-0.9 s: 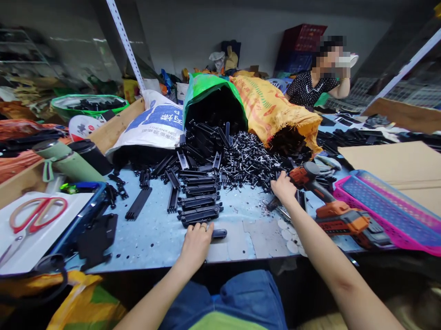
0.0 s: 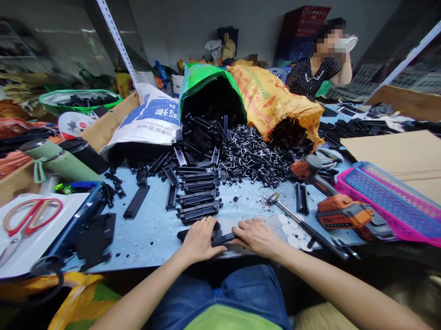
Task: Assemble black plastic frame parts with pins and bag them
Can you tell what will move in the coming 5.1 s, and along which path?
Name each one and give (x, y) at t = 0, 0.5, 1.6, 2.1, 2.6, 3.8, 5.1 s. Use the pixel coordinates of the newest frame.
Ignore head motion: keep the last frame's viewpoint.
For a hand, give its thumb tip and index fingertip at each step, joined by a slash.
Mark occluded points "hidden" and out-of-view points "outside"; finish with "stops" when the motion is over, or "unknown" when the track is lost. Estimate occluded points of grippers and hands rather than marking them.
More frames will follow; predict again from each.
black plastic channel bar: (198, 231) (208, 234) (209, 232) (213, 235) (213, 235) (211, 234) hidden
black plastic link arm: hidden hidden (223, 243) (212, 247) (200, 250) hidden hidden
black forked plastic bar: (231, 237) (241, 238) (252, 232) (246, 236) (246, 236) (238, 236) hidden
left hand: (226, 247)/(220, 225) (232, 245)/(227, 226) (226, 255)/(221, 230) (235, 205)/(238, 201) (190, 222)/(194, 219) (220, 243)/(219, 229) (219, 182)/(205, 176)
right hand: (233, 240)/(239, 234) (240, 242)/(244, 234) (230, 228)/(229, 231) (246, 193)/(247, 189) (244, 189)/(242, 187) (240, 244)/(246, 232) unknown

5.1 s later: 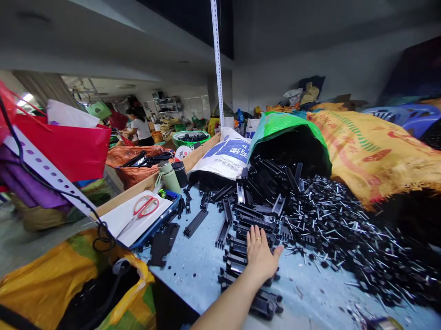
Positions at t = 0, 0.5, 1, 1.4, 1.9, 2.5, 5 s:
orange cordless drill: hidden hidden (286, 216) (265, 204) (257, 214) (246, 235) hidden
left hand: (283, 248)/(264, 230) (275, 246)/(262, 225) (279, 263)/(263, 232) (277, 263)/(262, 231) (275, 264)/(260, 234) (264, 296)/(252, 257) (257, 295)/(251, 256)

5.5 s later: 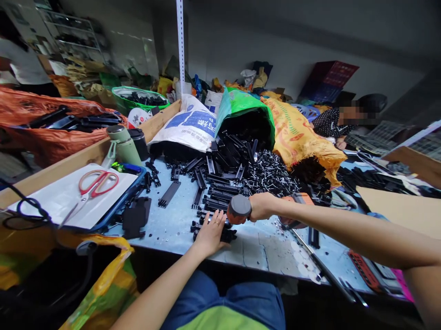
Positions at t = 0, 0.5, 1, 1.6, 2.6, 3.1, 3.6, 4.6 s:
orange cordless drill: (263, 208) (262, 220) (294, 225) (333, 230) (331, 224) stops
stack of assembled black frames: (217, 207) (217, 207) (217, 207) (220, 209) (208, 256) (121, 259) (35, 299) hidden
right hand: (255, 219)/(254, 218) (253, 234)/(252, 230) unknown

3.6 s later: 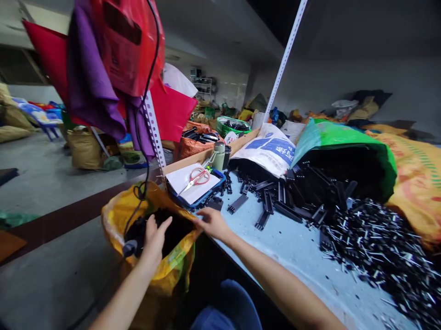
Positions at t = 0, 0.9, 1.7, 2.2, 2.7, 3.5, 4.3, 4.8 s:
black plastic channel bar: hidden hidden (276, 207) (276, 207) (276, 207) (305, 263) (294, 285) (320, 297)
black plastic link arm: hidden hidden hidden hidden hidden (279, 255) (297, 256) (308, 264)
flat slotted black plastic bar: (238, 204) (239, 201) (234, 214) stops
left hand: (170, 218)/(160, 212) (244, 192)/(231, 187) (256, 171)/(249, 171) unknown
right hand: (197, 219)/(197, 213) (269, 227)/(269, 220) (271, 225)/(270, 218) (270, 223)/(269, 216) (273, 227)/(271, 221) (319, 276)/(319, 261) (306, 278)/(304, 262) (332, 273)/(318, 255)

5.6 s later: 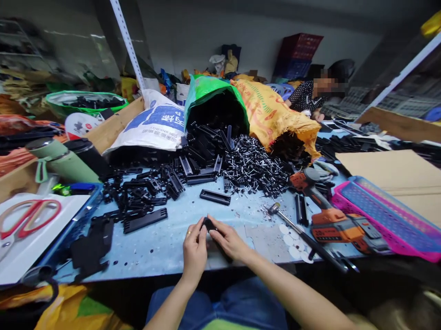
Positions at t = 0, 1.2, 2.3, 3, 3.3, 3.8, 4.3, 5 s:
black plastic channel bar: (215, 231) (210, 236) (207, 237) (222, 230) (222, 230) (218, 230) (218, 230) (221, 231)
black plastic link arm: (205, 226) hidden hidden (212, 247) (212, 247) (212, 247) (212, 247) (212, 252)
black forked plastic bar: hidden hidden (242, 244) (247, 237) stops
left hand: (204, 231)/(204, 216) (210, 238)/(218, 227) (238, 255)/(228, 231) (238, 204)/(237, 197) (239, 191)/(241, 192) (196, 227)/(198, 226) (199, 236)/(205, 227) (215, 241)/(216, 228)
right hand: (214, 229)/(210, 214) (285, 151)/(288, 151) (241, 249)/(246, 242) (247, 240)/(252, 233) (246, 191)/(245, 190) (238, 223)/(239, 225) (239, 231)/(233, 225) (241, 244)/(237, 225)

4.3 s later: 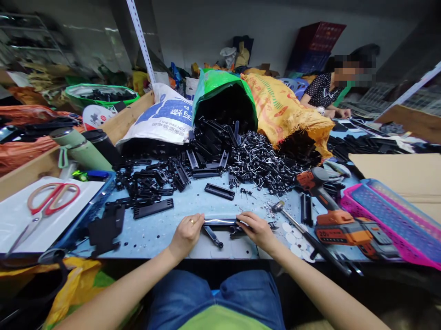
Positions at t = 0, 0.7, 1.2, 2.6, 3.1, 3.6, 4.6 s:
black plastic channel bar: (220, 222) (223, 223) (219, 224) (208, 191) stops
black forked plastic bar: (247, 230) (250, 230) (241, 227) (210, 196) (207, 199) stops
black plastic channel bar: (220, 192) (220, 192) (220, 192) (225, 183) (225, 180) (225, 218) (222, 212)
black plastic link arm: hidden hidden hidden hidden hidden (154, 187) (213, 209)
left hand: (203, 226)/(209, 218) (218, 232)/(219, 220) (237, 237)/(235, 220) (219, 196)/(213, 191) (161, 177)/(156, 179) (158, 185)/(154, 185) (211, 216)/(212, 201)
right hand: (242, 224)/(236, 218) (242, 237)/(239, 219) (244, 235)/(237, 220) (224, 184)/(227, 184) (225, 181)/(226, 183) (224, 228)/(220, 216) (223, 217)/(219, 199)

